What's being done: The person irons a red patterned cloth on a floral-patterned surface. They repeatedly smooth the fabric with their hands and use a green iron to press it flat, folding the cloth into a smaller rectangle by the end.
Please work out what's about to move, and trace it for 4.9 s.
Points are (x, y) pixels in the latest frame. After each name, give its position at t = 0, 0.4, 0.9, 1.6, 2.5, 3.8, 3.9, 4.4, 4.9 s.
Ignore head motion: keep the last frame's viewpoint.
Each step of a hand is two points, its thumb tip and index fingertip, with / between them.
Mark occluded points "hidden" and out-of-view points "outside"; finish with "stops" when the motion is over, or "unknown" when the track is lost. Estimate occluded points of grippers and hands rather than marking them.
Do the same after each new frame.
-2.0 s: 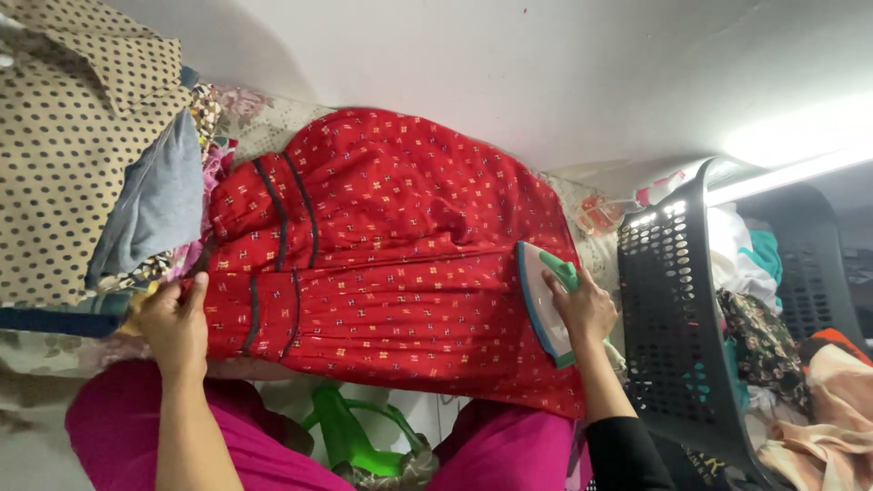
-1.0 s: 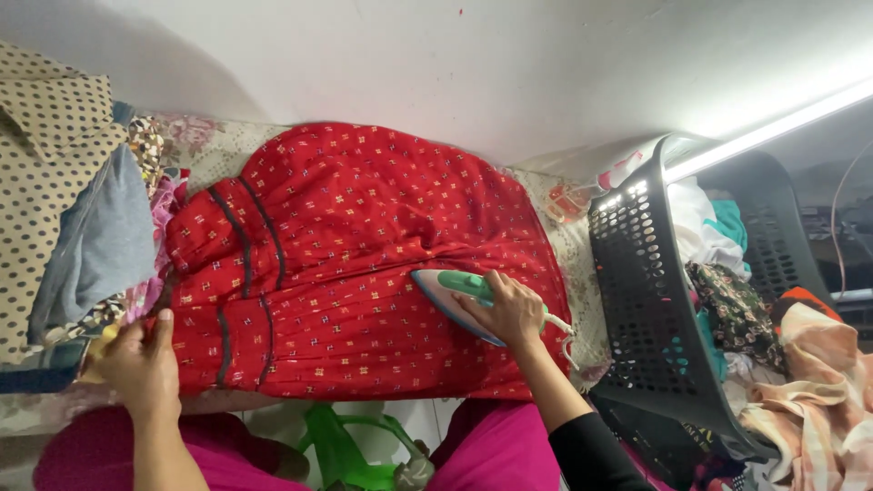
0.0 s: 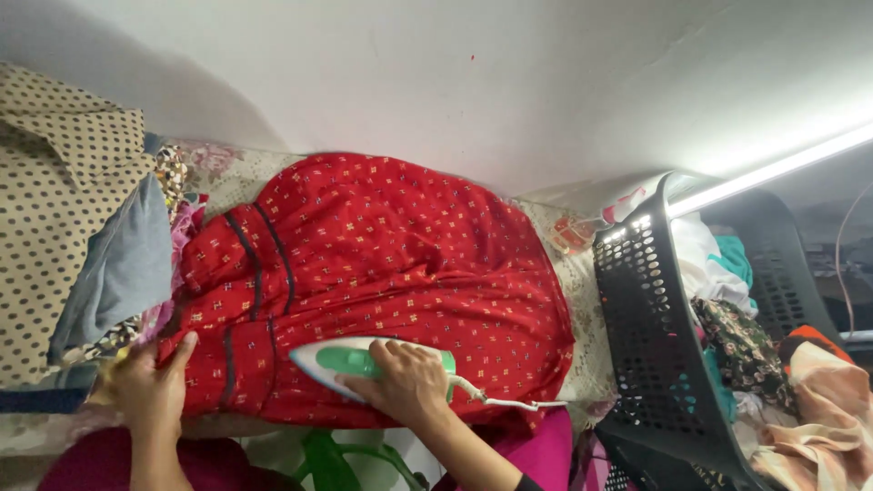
green and white iron: (360, 366) (519, 324) (394, 384) (529, 324) (546, 311) (520, 316) (523, 314) (437, 360) (561, 315)
red patterned cloth: (375, 291) (370, 292) (370, 293) (362, 295) (451, 299) stops
left hand: (189, 333)/(185, 346) (189, 331)/(185, 355) (194, 331)/(184, 348) (194, 329)/(180, 348) (388, 344)/(369, 308) (387, 343)/(369, 306) (384, 341)/(367, 305) (305, 327)/(289, 296) (313, 325)/(293, 294)
right hand: (338, 381)/(380, 360) (515, 301)/(544, 309) (384, 401)/(411, 377) (526, 298)/(553, 306) (533, 286)/(553, 298) (500, 305)/(525, 300) (507, 295)/(527, 296) (391, 359)/(418, 340) (551, 286)/(569, 293)

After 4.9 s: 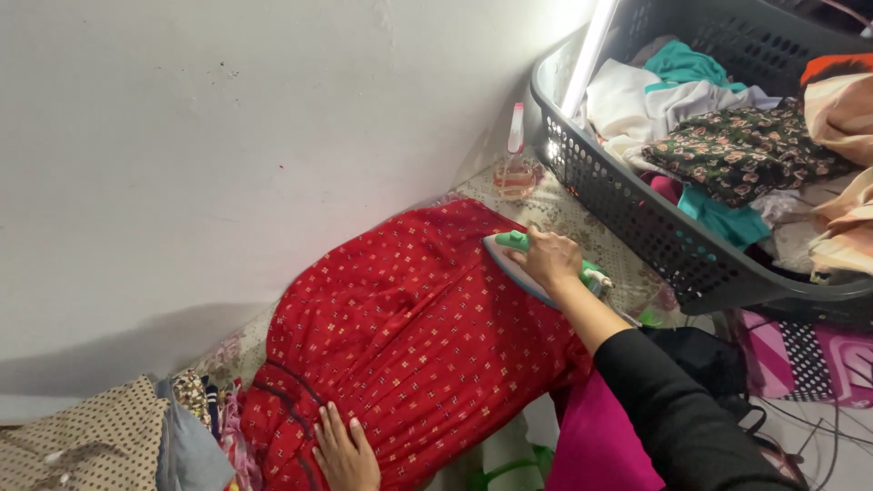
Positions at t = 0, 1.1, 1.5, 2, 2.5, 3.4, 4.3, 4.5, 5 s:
green and white iron: (535, 265) (497, 324) (443, 358) (516, 268) (521, 263) (467, 323) (466, 348) (372, 437) (275, 464)
left hand: (351, 420)/(328, 406) (347, 419)/(327, 404) (343, 424)/(327, 407) (342, 422)/(325, 409) (343, 422)/(326, 411) (346, 422)/(325, 410) (335, 435)/(315, 418) stops
right hand: (503, 251)/(530, 239) (458, 315)/(496, 322) (397, 368)/(427, 352) (498, 267)/(522, 251) (489, 256)/(527, 249) (451, 331)/(489, 324) (499, 314)/(515, 289) (435, 393)/(448, 361) (353, 383)/(377, 354)

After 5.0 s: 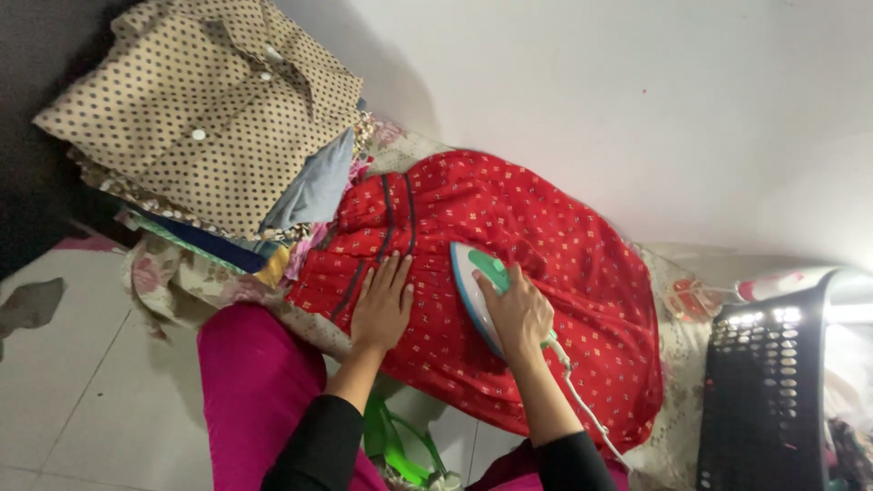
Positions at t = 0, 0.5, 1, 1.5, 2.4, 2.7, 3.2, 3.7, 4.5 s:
green and white iron: (488, 292) (638, 375) (499, 356) (685, 390) (686, 362) stops
red patterned cloth: (491, 293) (491, 293) (491, 293) (491, 293) (493, 293) (497, 306) (493, 317) (502, 322) (482, 339)
left hand: (411, 287)/(410, 257) (410, 285)/(410, 255) (412, 288)/(410, 255) (419, 288)/(414, 257) (383, 226)/(388, 211) (392, 216)/(392, 191) (409, 217)/(409, 212) (370, 209)/(390, 199) (362, 256)/(341, 250)
right hand: (475, 278)/(506, 281) (637, 341)/(670, 358) (461, 345)/(495, 346) (683, 361)/(710, 387) (408, 227)/(390, 186) (502, 215)/(501, 199) (474, 247)/(491, 233) (774, 310)/(764, 320) (612, 418)/(622, 400)

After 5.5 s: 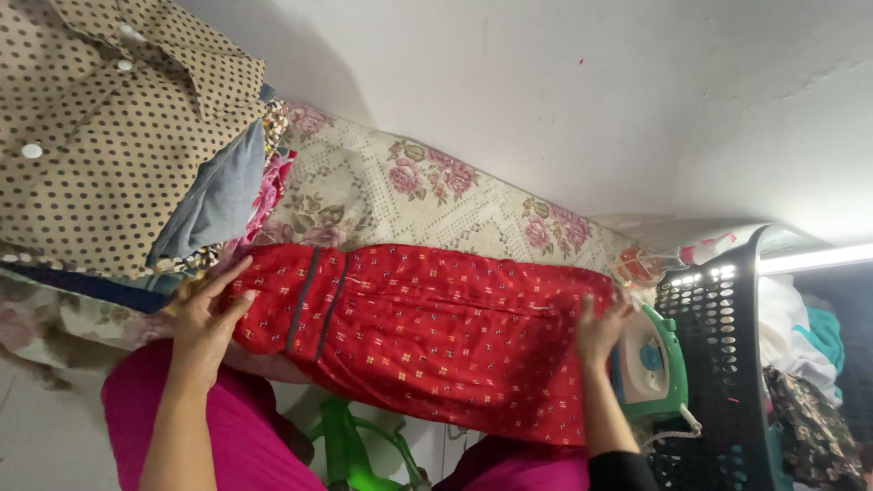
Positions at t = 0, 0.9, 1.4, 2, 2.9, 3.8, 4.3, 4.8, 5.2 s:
green and white iron: (649, 357) (596, 369) (455, 291) (521, 297) (441, 345) (584, 349) (600, 331) (606, 330) (549, 320)
red patterned cloth: (430, 334) (439, 330) (419, 325) (420, 321) stops
left hand: (249, 294)/(244, 254) (281, 280)/(290, 258) (256, 289)/(258, 250) (261, 279)/(253, 240) (255, 276)/(248, 241) (396, 302)/(396, 272) (402, 281)/(393, 249) (401, 283)/(391, 251) (392, 280)/(390, 249)
right hand: (585, 296)/(614, 290) (603, 365)/(627, 359) (463, 277)/(492, 277) (518, 279)/(547, 287) (424, 341)/(458, 339) (564, 339)/(596, 339) (570, 322)/(603, 329) (569, 321)/(604, 329) (507, 318)/(539, 318)

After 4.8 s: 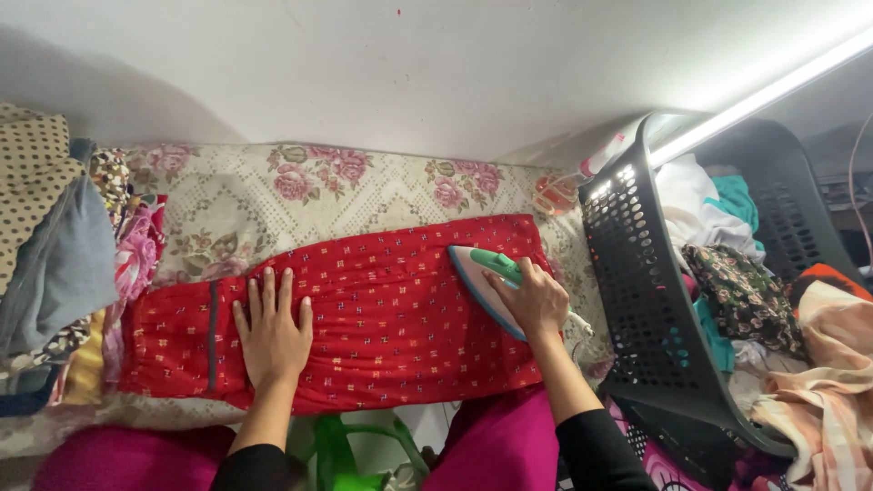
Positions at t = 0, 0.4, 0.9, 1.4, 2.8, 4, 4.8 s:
green and white iron: (494, 284) (438, 296) (399, 264) (485, 289) (438, 266) (531, 301) (478, 258)
right hand: (486, 279)/(520, 275) (424, 297)/(458, 286) (383, 258)/(413, 248) (478, 280)/(506, 272) (425, 257)/(457, 250) (525, 278)/(552, 291) (460, 238)/(491, 245)

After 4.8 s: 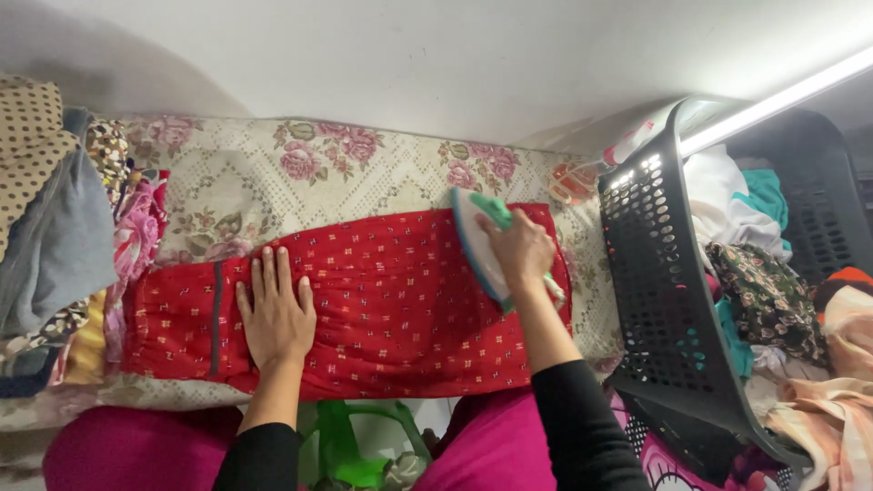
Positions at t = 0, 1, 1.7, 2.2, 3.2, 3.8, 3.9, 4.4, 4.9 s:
green and white iron: (491, 244) (597, 280) (597, 280) (597, 280) (597, 280) (597, 280) (597, 280) (597, 280) (590, 274)
red patterned cloth: (357, 307) (401, 295) (406, 292) (413, 302) (384, 279) (389, 281) (388, 278) (382, 272) (371, 266)
left hand: (304, 281)/(283, 251) (296, 290)/(274, 259) (264, 400)/(286, 339) (255, 389)/(285, 350) (258, 331)/(252, 346) (251, 328)/(244, 342) (253, 325)/(245, 338) (255, 319)/(245, 331) (259, 316)/(240, 342)
right hand: (473, 223)/(505, 231) (536, 325)/(569, 327) (546, 350)/(544, 354) (557, 364)/(554, 360) (475, 295)/(477, 291) (568, 275)/(561, 274) (575, 279)/(570, 250) (465, 304)/(469, 268) (598, 257)/(612, 264)

